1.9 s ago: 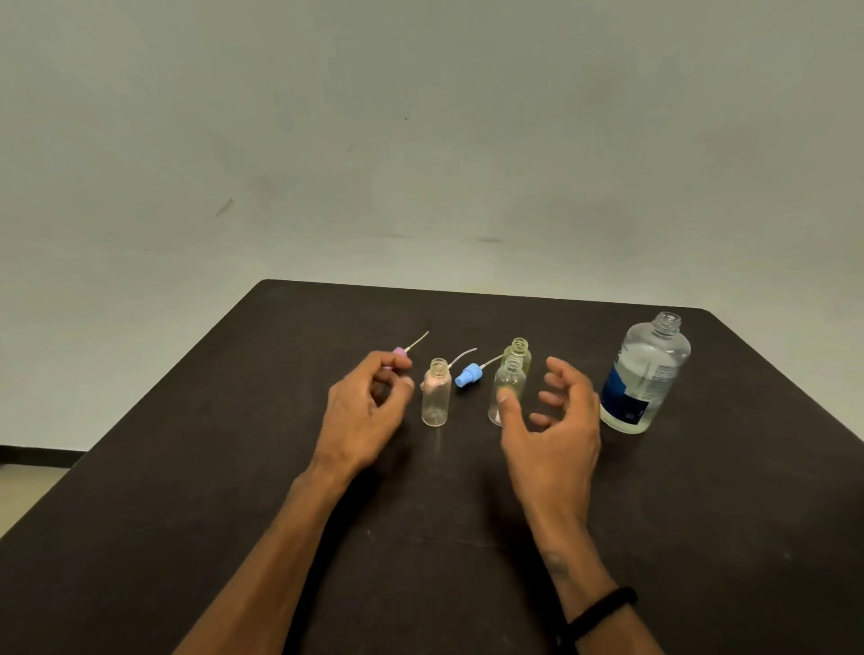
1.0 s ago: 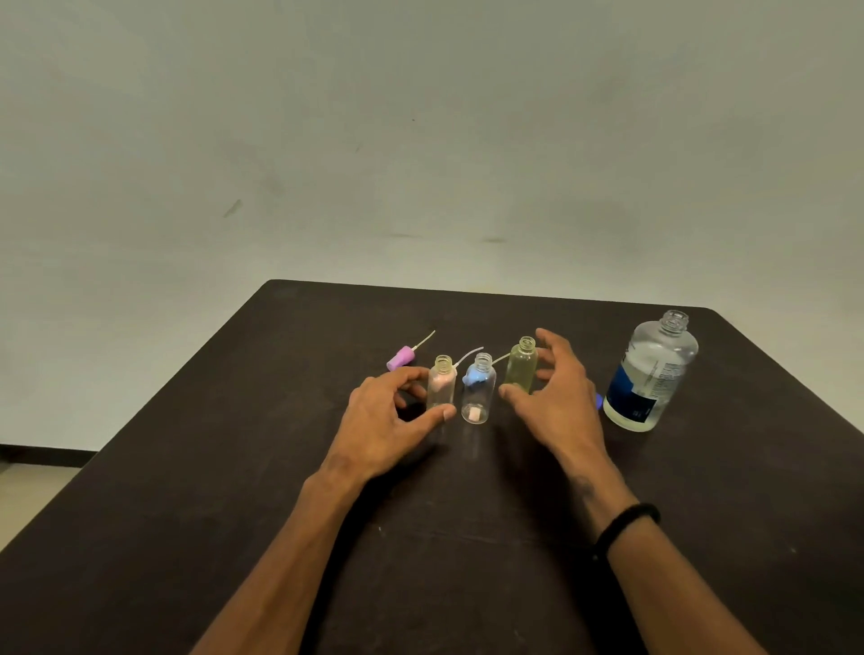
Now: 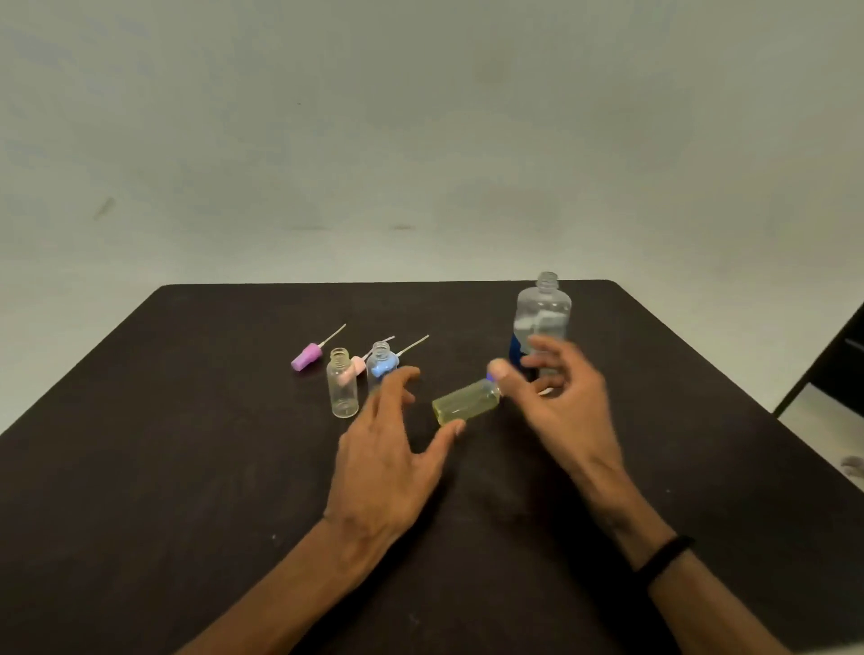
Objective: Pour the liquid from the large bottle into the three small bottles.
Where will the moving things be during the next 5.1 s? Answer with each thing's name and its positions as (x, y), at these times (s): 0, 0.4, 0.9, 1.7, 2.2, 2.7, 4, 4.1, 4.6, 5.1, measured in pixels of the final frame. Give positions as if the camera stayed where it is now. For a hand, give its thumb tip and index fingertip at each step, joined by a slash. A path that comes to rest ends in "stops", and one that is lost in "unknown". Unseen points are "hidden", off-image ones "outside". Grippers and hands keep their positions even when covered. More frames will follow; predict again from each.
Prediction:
large clear bottle with blue label: (541, 324) (541, 324) (511, 328) (553, 312) (536, 320) stops
small yellow-tinted bottle: (467, 401) (479, 418) (459, 409) (492, 353) (479, 358) stops
left hand: (457, 421)/(419, 372) (492, 428)/(475, 393) (484, 418)/(460, 391) (503, 374)/(483, 340) (490, 369)/(466, 328) (488, 365)/(464, 331) (490, 368)/(467, 335) stops
right hand: (496, 367)/(526, 348) (478, 350)/(566, 312) (477, 359)/(510, 319) (518, 345)/(550, 305) (515, 356)/(538, 304) (522, 359)/(539, 301) (532, 359)/(543, 296) stops

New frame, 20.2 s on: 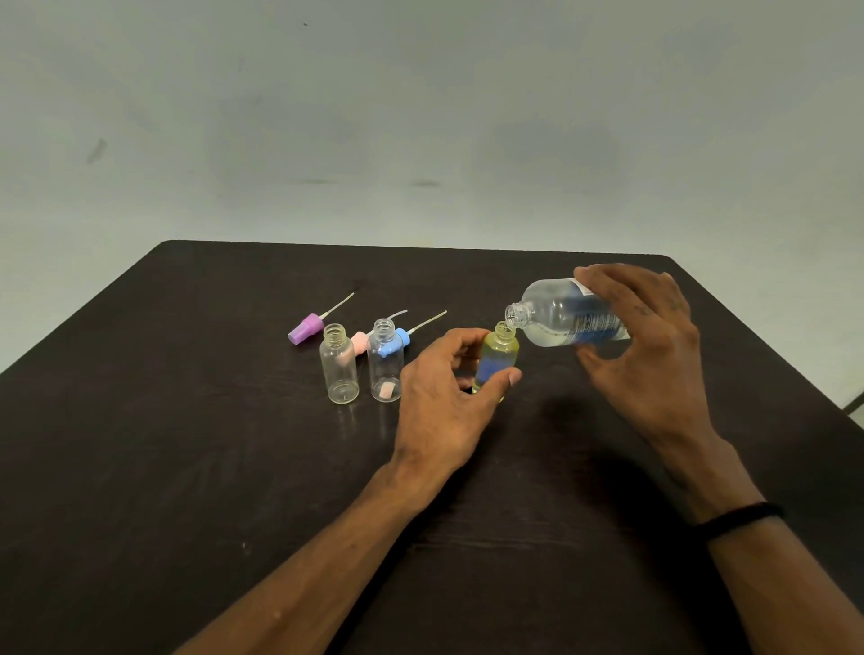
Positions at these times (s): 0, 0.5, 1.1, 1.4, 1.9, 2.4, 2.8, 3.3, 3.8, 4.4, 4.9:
large clear bottle with blue label: (568, 312) (565, 319) (590, 311) (609, 309) (608, 310) (608, 310) (607, 307) (605, 309) (606, 307) (593, 305) (572, 310)
small yellow-tinted bottle: (498, 359) (496, 356) (493, 347) (523, 332) (507, 312) stops
small clear bottle with white sticker: (386, 362) (386, 362) (386, 362) (386, 362) (386, 362) (386, 362) (386, 362) (386, 359) (455, 342) (495, 360) (490, 352)
left hand: (518, 368)/(491, 330) (515, 364)/(489, 327) (505, 355)/(482, 316) (532, 338)/(507, 300) (518, 315)/(494, 290) (522, 334)/(479, 289) (419, 343)/(366, 280) (415, 353)/(382, 332) (482, 366)/(452, 317) (520, 354)/(498, 315) (514, 355)/(486, 323)
right hand: (579, 346)/(589, 271) (566, 352)/(582, 281) (557, 334)/(598, 286) (577, 327)/(619, 286) (574, 328)/(620, 285) (574, 330)/(620, 288) (571, 329)/(616, 284) (571, 330)/(613, 288) (571, 331)/(615, 284) (563, 337)/(609, 279) (560, 344)/(595, 275)

